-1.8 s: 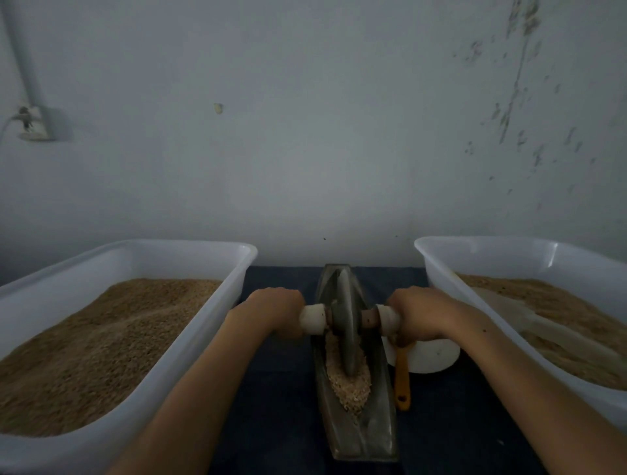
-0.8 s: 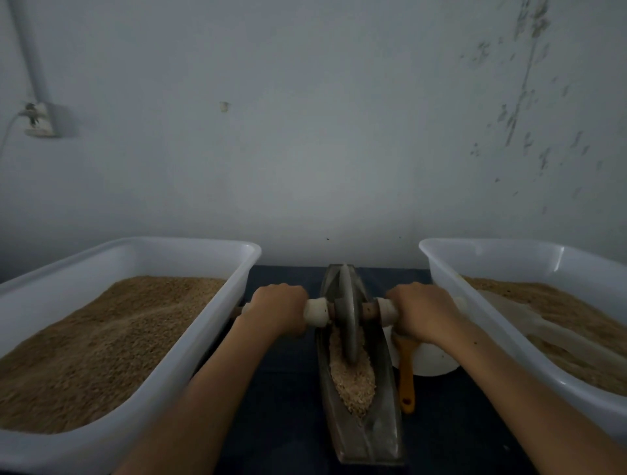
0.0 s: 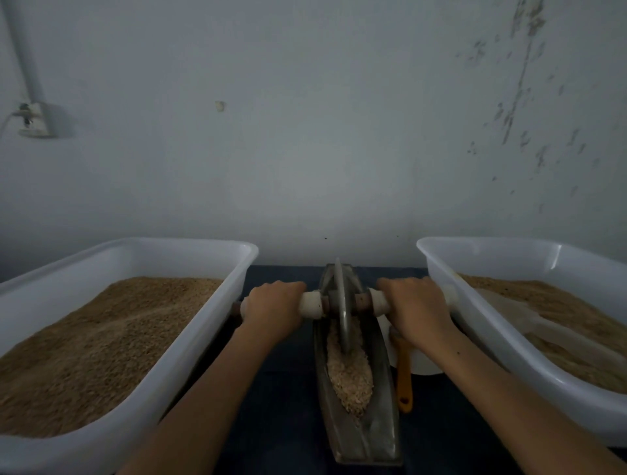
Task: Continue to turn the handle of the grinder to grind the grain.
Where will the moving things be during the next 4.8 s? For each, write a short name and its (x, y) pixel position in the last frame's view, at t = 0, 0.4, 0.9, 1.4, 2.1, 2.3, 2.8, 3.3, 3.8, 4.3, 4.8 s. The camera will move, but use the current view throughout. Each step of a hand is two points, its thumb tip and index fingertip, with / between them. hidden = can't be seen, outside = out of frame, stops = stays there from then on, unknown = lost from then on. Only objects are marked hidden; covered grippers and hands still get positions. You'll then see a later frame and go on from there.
metal grinding wheel with white handles: (343, 304) (352, 315) (350, 309) (346, 313) (347, 304) (346, 307) (348, 322) (345, 306) (350, 321) (344, 305) (349, 323)
left hand: (301, 307)/(300, 296) (302, 326)/(299, 307) (302, 314)/(300, 298) (298, 327)/(295, 308) (301, 303)/(299, 292) (299, 309)/(296, 296) (294, 344)/(291, 335) (298, 309)/(296, 296) (298, 341)/(294, 325) (299, 308)/(298, 294) (297, 342)/(293, 325)
right hand: (384, 305)/(381, 298) (394, 335)/(393, 325) (390, 321)/(388, 315) (392, 321)/(389, 315) (387, 303)/(385, 304) (387, 309)/(384, 306) (397, 338)/(397, 328) (388, 308)/(384, 302) (398, 343)/(396, 331) (386, 309)/(383, 301) (399, 345)/(396, 334)

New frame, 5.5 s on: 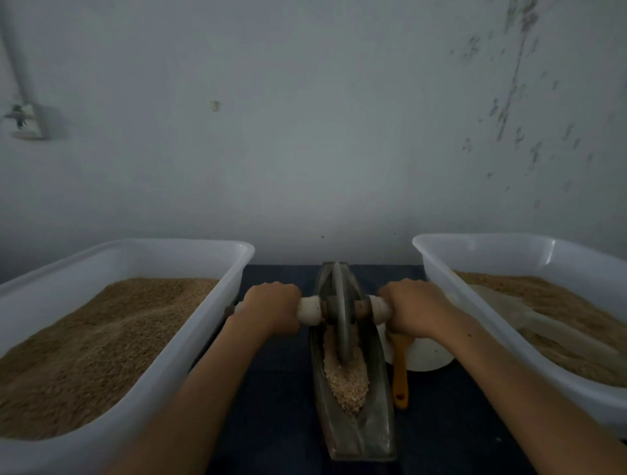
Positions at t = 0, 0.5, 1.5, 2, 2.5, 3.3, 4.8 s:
left hand: (296, 321)/(294, 304) (298, 320)/(295, 302) (295, 332)/(292, 311) (295, 322)/(291, 304) (297, 331)/(292, 310) (294, 342)/(291, 323) (296, 302)/(294, 290)
right hand: (385, 317)/(384, 311) (385, 318)/(383, 312) (385, 317)/(383, 310) (385, 316)/(381, 308) (386, 318)/(381, 312) (392, 341)/(392, 329) (382, 295)/(377, 293)

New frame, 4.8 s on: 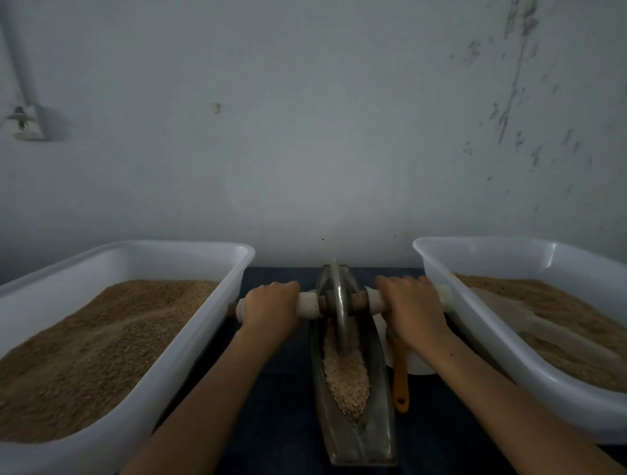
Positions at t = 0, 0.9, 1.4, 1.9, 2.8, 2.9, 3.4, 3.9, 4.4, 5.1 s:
metal grinding wheel with white handles: (339, 303) (343, 304) (348, 323) (340, 307) (344, 312) (344, 305) (346, 320) (347, 311) (345, 320) (341, 304)
left hand: (296, 305)/(294, 293) (298, 303)/(296, 290) (296, 338)/(293, 315) (296, 316)/(297, 300) (297, 320)/(295, 304) (299, 304)/(298, 291) (296, 336)/(292, 316) (299, 314)/(297, 298) (296, 335)/(294, 315) (300, 303)/(297, 291)
right hand: (383, 298)/(378, 296) (383, 309)/(381, 302) (396, 347)/(395, 337) (385, 311)/(380, 305) (388, 322)/(388, 316) (384, 308)/(384, 306) (396, 341)/(396, 330) (389, 324)/(388, 319) (393, 341)/(394, 329) (381, 305)/(377, 300)

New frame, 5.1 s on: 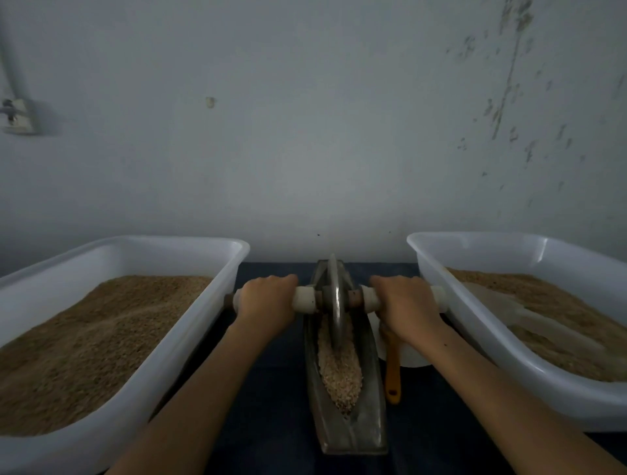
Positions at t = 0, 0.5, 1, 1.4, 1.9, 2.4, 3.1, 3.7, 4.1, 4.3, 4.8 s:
metal grinding wheel with white handles: (335, 299) (339, 321) (338, 300) (335, 317) (334, 300) (335, 314) (339, 299) (334, 318) (340, 300) (342, 302) (335, 320)
left hand: (294, 298)/(292, 286) (289, 342)/(287, 334) (294, 299)/(293, 287) (288, 340)/(289, 320) (295, 304)/(292, 293) (290, 332)/(287, 314) (297, 295)/(296, 282) (285, 343)/(282, 335) (295, 299)/(293, 283) (295, 298)/(293, 282) (283, 342)/(284, 332)
right hand: (374, 299)/(370, 294) (388, 340)/(387, 329) (375, 300)/(372, 297) (385, 334)/(385, 323) (375, 299)/(373, 296) (385, 331)/(385, 322) (378, 307)/(374, 295) (382, 332)/(384, 320) (377, 308)/(377, 305) (380, 317)/(378, 310) (389, 336)/(389, 327)

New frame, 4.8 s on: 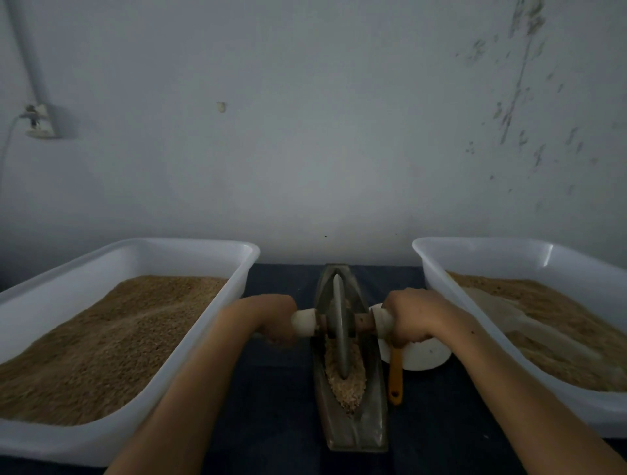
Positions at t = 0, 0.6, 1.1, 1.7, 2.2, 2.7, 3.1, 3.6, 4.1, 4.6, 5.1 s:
metal grinding wheel with white handles: (341, 322) (343, 310) (344, 309) (343, 319) (342, 302) (341, 317) (342, 303) (342, 319) (341, 307) (342, 317) (343, 305)
left hand: (291, 343)/(292, 333) (293, 321)/(291, 303) (295, 313)/(294, 299) (291, 339)/(288, 317) (297, 298)/(296, 287) (289, 336)/(289, 316) (296, 302)/(295, 290) (289, 337)/(289, 316) (294, 312)/(294, 297) (289, 338)/(288, 318) (293, 309)/(293, 296)
right hand: (393, 339)/(392, 331) (387, 321)/(387, 315) (387, 321)/(388, 319) (393, 338)/(390, 327) (382, 306)/(380, 302) (391, 335)/(390, 325) (384, 305)/(382, 305) (391, 335)/(391, 328) (384, 311)/(384, 308) (390, 334)/(391, 323) (385, 309)/(386, 310)

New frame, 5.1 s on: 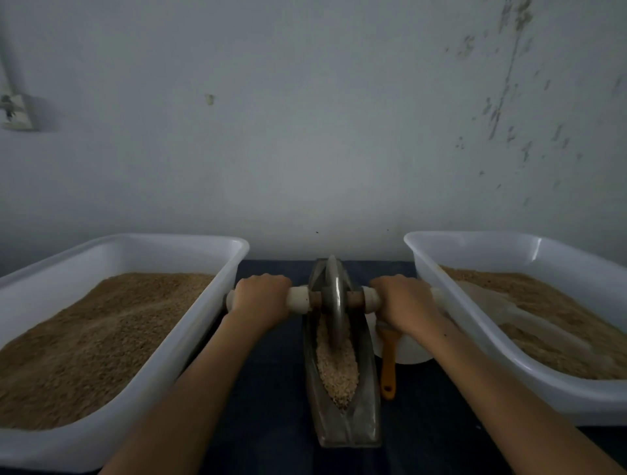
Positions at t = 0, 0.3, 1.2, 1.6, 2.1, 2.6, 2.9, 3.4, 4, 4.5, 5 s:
metal grinding wheel with white handles: (335, 300) (332, 301) (326, 296) (337, 317) (332, 296) (339, 319) (337, 310) (332, 304) (335, 304) (336, 309) (334, 300)
left hand: (284, 305)/(284, 292) (283, 306)/(284, 292) (284, 306)/(282, 293) (274, 339)/(274, 318) (282, 300)/(283, 287) (277, 339)/(277, 320) (281, 329)/(279, 307) (279, 327)/(276, 306) (282, 319)/(277, 300) (278, 327)/(274, 306) (282, 308)/(279, 292)
right hand: (377, 303)/(378, 304) (378, 302)/(375, 300) (373, 294)/(368, 288) (386, 340)/(386, 328) (375, 296)/(374, 295) (390, 345)/(389, 332) (382, 326)/(383, 319) (377, 308)/(372, 298) (379, 308)/(378, 306) (382, 321)/(384, 315) (377, 299)/(377, 300)

